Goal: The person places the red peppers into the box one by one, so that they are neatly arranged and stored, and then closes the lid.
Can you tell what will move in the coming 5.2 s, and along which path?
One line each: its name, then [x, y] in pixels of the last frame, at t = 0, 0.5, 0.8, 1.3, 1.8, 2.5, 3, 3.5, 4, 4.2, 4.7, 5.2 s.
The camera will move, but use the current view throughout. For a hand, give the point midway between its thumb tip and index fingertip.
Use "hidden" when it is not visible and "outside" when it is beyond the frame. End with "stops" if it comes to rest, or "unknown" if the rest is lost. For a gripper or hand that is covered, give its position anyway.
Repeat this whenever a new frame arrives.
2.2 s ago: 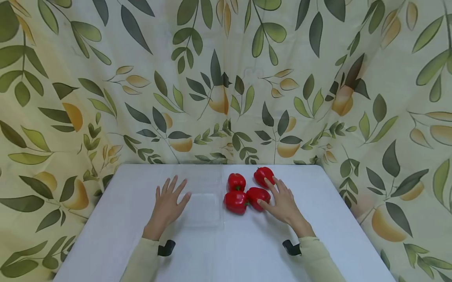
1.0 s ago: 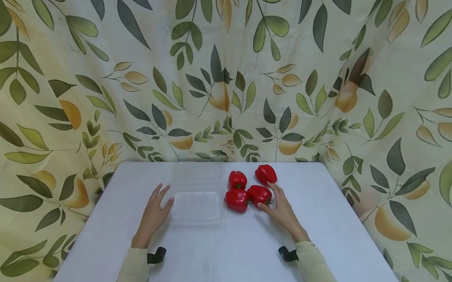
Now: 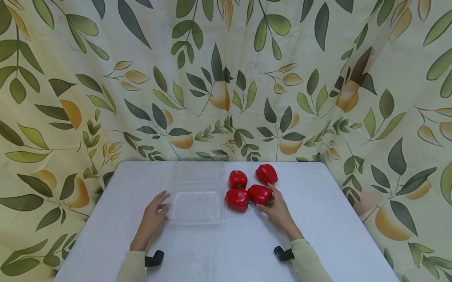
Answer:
red bell pepper: [260, 195] [261, 194] [261, 193] [260, 189] [255, 191] [246, 190] [238, 188] [231, 186] [221, 186] [216, 185] [203, 189] [195, 190]
right hand: [270, 194] [270, 194] [271, 194] [271, 190] [266, 191] [259, 191] [251, 190] [244, 187] [235, 185] [230, 185] [217, 187] [209, 188]

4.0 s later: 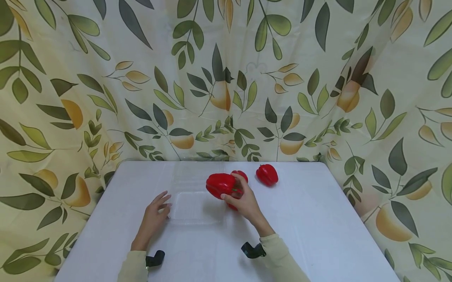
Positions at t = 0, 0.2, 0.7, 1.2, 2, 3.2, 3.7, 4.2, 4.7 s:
red bell pepper: [221, 186] [216, 185] [203, 189] [195, 190] [190, 190] [185, 193] stops
right hand: [235, 185] [230, 184] [218, 187] [209, 188] [203, 188] [198, 189] [199, 191] [201, 188] [203, 183]

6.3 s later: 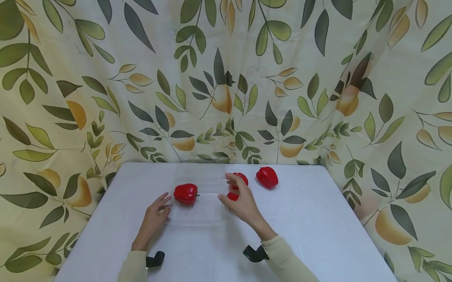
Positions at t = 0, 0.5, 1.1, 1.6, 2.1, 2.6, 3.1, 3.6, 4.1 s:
right hand: [231, 186] [243, 193] [252, 196] [253, 198] [252, 200] [250, 202] [253, 201] stops

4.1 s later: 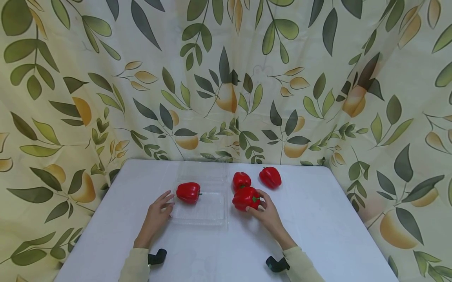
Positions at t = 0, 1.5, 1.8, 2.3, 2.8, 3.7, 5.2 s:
red bell pepper: [246, 199] [238, 196] [233, 195] [222, 195] [212, 196] [199, 200] [190, 206]
right hand: [258, 198] [247, 193] [242, 191] [233, 191] [223, 191] [209, 196] [199, 201]

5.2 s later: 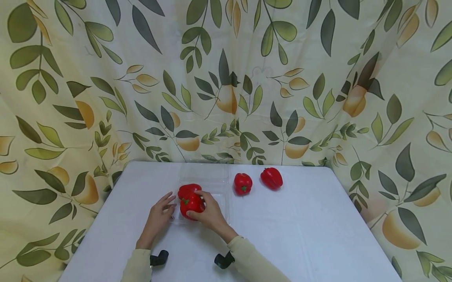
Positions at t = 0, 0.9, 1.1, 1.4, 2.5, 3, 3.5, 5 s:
right hand: [200, 201] [198, 207] [198, 207] [197, 207] [197, 208] [202, 204] [206, 200] [236, 194]

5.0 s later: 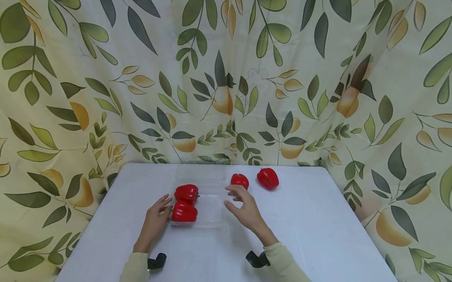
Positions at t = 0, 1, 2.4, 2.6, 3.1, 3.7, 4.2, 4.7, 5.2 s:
right hand: [233, 194] [262, 193] [280, 171] [279, 169] [277, 168] [275, 172] [275, 175] [278, 177] [281, 178]

